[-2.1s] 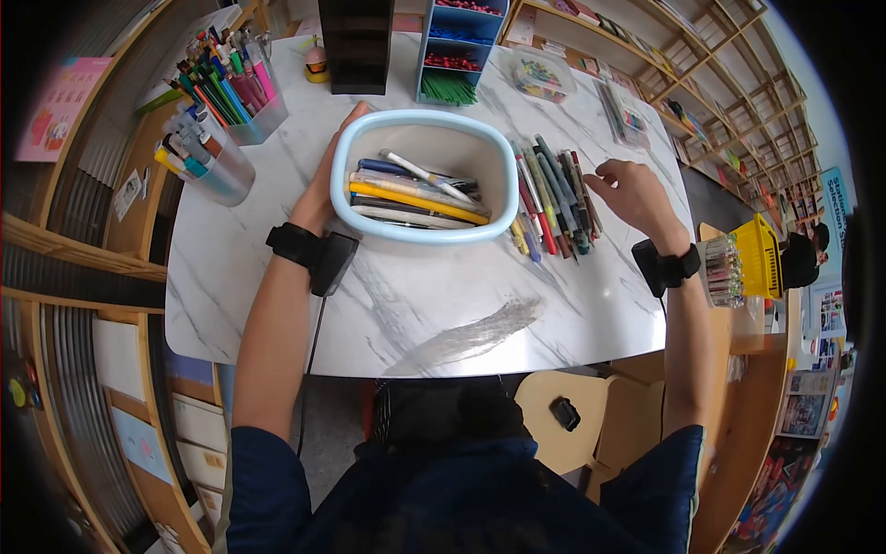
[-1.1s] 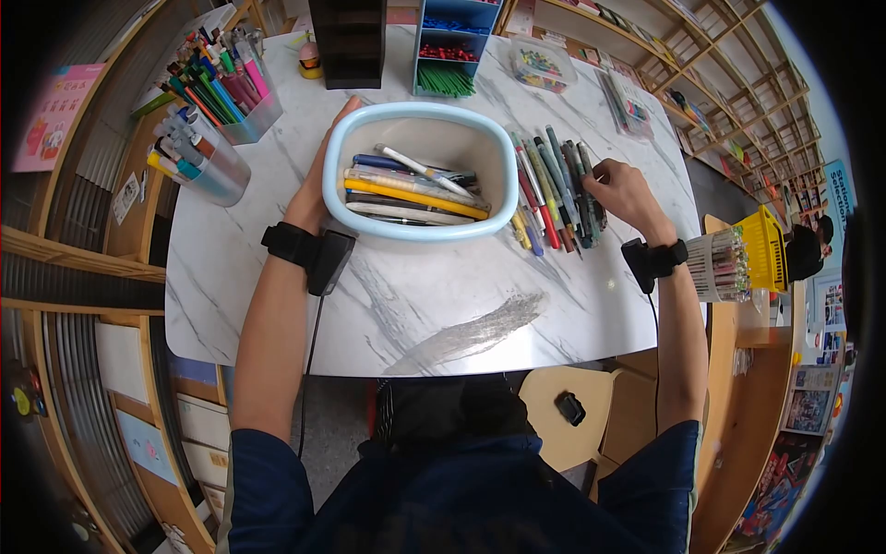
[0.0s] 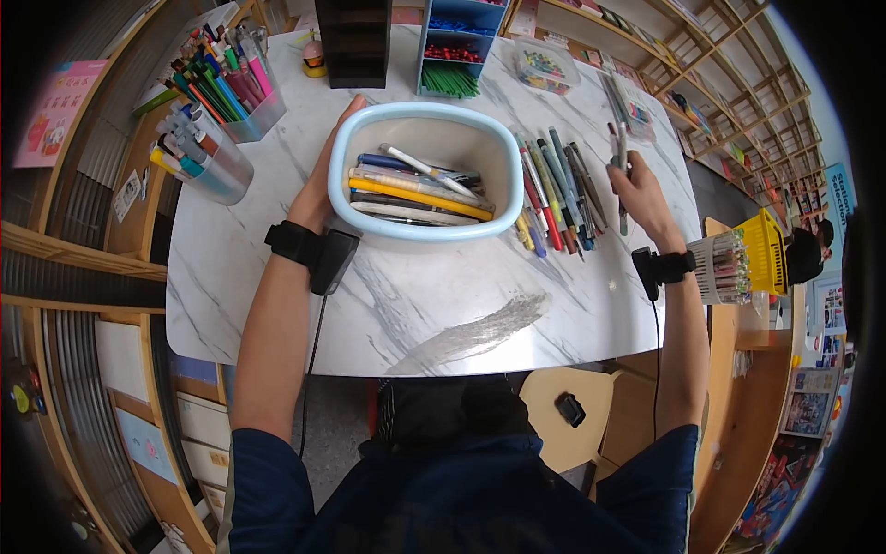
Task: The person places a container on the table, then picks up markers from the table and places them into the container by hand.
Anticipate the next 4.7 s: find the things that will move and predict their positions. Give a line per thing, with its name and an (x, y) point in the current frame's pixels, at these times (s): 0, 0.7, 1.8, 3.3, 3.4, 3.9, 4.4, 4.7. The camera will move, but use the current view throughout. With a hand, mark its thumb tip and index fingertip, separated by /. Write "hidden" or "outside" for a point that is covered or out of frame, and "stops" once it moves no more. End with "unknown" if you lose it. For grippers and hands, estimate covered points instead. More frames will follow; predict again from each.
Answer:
bunch of teal and silver markers: (620, 169) (442, 71) (420, 158) stops
bunch of gray and orange pens: (587, 186) (587, 186) (587, 186) (604, 174) (604, 174) (594, 95) (424, 199) (424, 212)
right hand: (610, 168)/(618, 168) (413, 97)/(440, 79) (596, 187)/(608, 186) (603, 182)/(608, 200) (603, 183)/(611, 201) (586, 125)/(583, 129) (442, 210)/(437, 183) (488, 176)/(472, 153)

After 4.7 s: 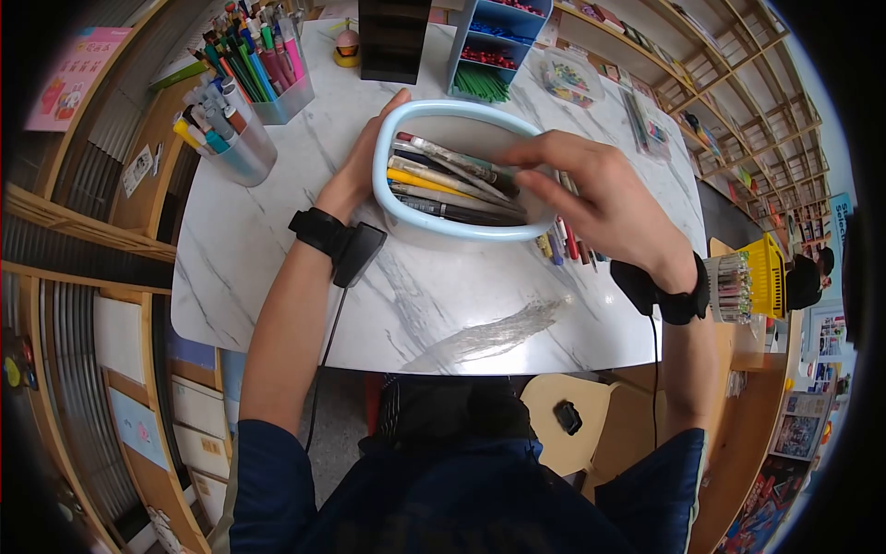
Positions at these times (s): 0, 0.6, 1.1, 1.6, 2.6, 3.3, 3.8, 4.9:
pair of black and pale yellow pens: hidden (599, 190) (614, 185) (606, 195) (625, 146) (465, 195) stops
bunch of dark gray and pale green markers: (581, 189) (581, 189) (581, 189) (581, 189) (581, 189) (581, 189) (581, 189) (597, 180)
right hand: (531, 181)/(516, 158) (611, 214)/(618, 209) (622, 212)/(626, 208) (612, 212)/(620, 208) (637, 177)/(635, 174) (597, 150)/(588, 139) (585, 191)/(600, 178) (589, 177)/(598, 197)

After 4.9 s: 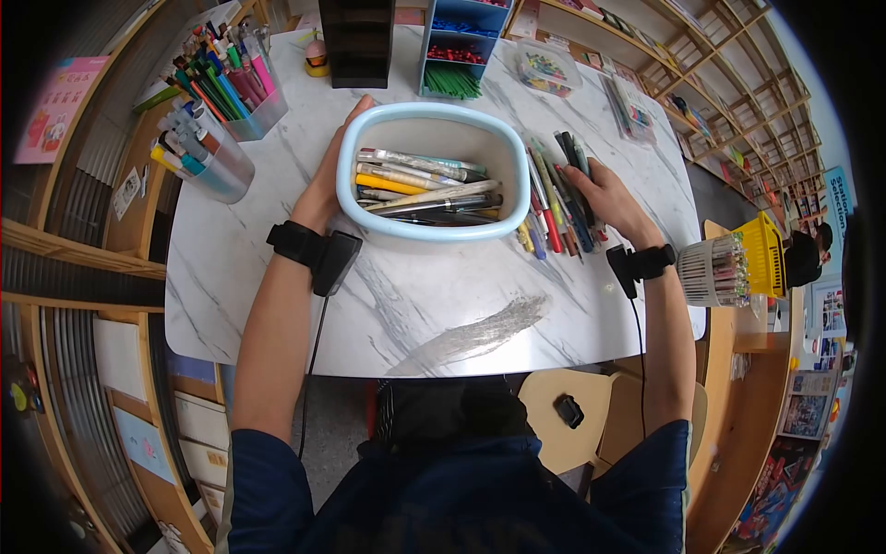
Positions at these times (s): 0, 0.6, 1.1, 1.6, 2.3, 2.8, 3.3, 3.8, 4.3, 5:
bunch of dark gray and pale green markers: (577, 169) (603, 169) (649, 166) (644, 175) (640, 164) (498, 133) (424, 172) (425, 185) stops
bunch of blue and red pens: (573, 211) (573, 211) (573, 211) (573, 211) (573, 211) (573, 211) (573, 211) (573, 211) (573, 211) (593, 187)
right hand: (568, 167)/(580, 187) (599, 154)/(588, 164) (645, 151)/(636, 155) (636, 163)/(632, 162) (623, 157)/(623, 164) (495, 160)/(499, 115) (429, 181)/(415, 142) (464, 165)/(446, 159) (592, 175)/(598, 165) (596, 210)/(608, 199)

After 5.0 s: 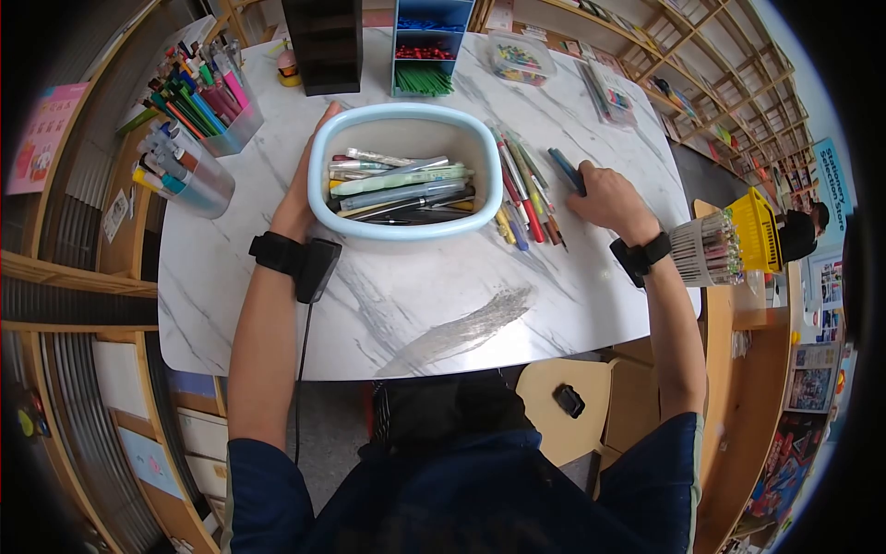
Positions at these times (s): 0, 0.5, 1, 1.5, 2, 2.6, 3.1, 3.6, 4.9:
bunch of blue and red pens: (570, 173) (575, 169) (577, 167) (621, 158) (623, 170) (450, 52) (374, 143) (385, 139) (396, 135)
left hand: (340, 112)/(372, 141) (330, 113)/(364, 143) (321, 108)/(356, 139) (321, 110)/(357, 141) (323, 107)/(360, 141) (334, 107)/(370, 127) (330, 105)/(370, 130) (329, 107)/(367, 134) (336, 109)/(370, 126)
right hand: (578, 196)/(590, 184) (587, 190)/(591, 175) (584, 188)/(588, 176) (609, 139)/(607, 158) (618, 146)/(606, 163) (386, 93)/(421, 114) (373, 162)/(394, 139) (440, 143)/(440, 144) (347, 113)/(332, 102)

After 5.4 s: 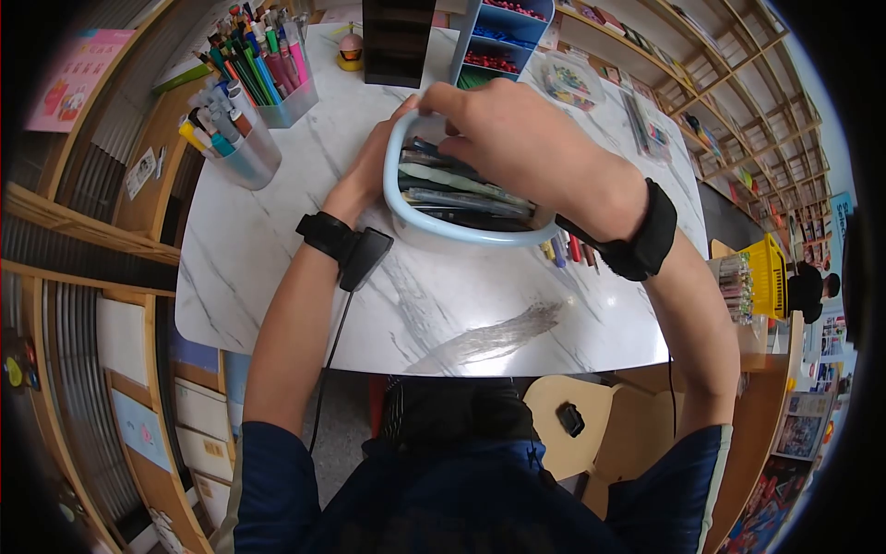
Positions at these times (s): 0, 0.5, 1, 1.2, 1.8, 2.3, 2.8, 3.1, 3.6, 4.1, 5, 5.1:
bunch of blue and red pens: (443, 150) (443, 146) (453, 155) (469, 159) stops
bunch of red and olive markers: (572, 214) (572, 214) (572, 214) (572, 214) (572, 214) (569, 192) (568, 191) (583, 187) (680, 197) (657, 202) (497, 126) (457, 189)
left hand: (402, 99)/(432, 128) (402, 99)/(431, 135) (402, 98)/(433, 133) (402, 98)/(431, 135) (418, 95)/(439, 136) (435, 89)/(453, 135) (423, 92)/(444, 134) (415, 92)/(438, 134) (405, 96)/(431, 134) (401, 95)/(429, 131) (403, 98)/(436, 131) (403, 100)/(431, 137)
right hand: (451, 144)/(442, 125) (481, 155)/(488, 153) (495, 163)/(484, 146) (567, 134)/(562, 118) (558, 196)/(592, 198) (562, 195)/(584, 193) (562, 197)/(578, 187) (580, 183)/(588, 173) (677, 182)/(673, 185) (655, 188)/(653, 186) (484, 154)/(479, 148) (478, 202)/(480, 187)

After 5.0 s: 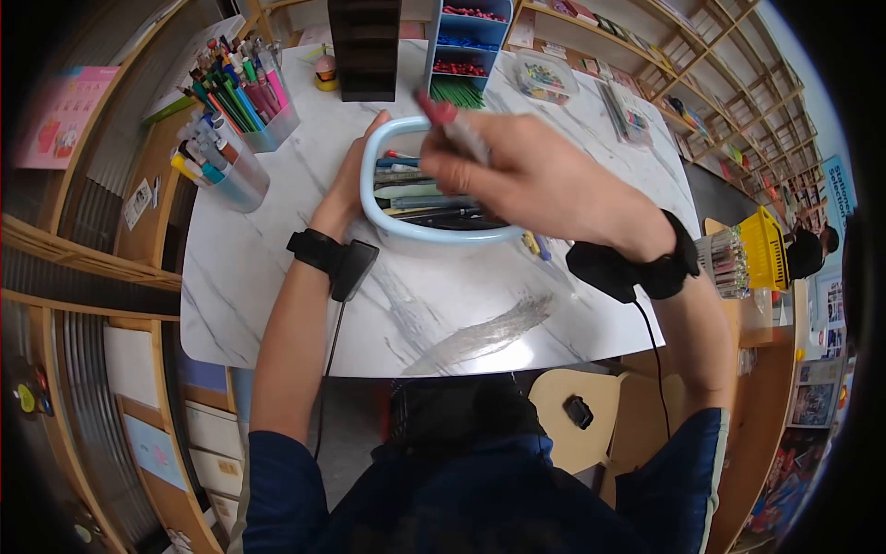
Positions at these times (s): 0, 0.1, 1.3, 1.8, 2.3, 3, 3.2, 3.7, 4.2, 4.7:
bunch of red and olive markers: (457, 132) (430, 195) (442, 215) stops
bunch of pink, green and brown pens: (557, 186) (557, 186) (557, 186) (557, 186) (557, 179) (586, 150) (601, 139) (524, 84) (452, 123) (428, 183)
right hand: (441, 160)/(441, 155) (447, 205)/(450, 191) (538, 137)/(537, 132) (559, 184)/(564, 167) (563, 189)/(565, 172) (582, 159)/(575, 157) (590, 140)/(584, 151) (501, 83)/(478, 102) (437, 162)/(457, 153) (468, 182)/(467, 172)

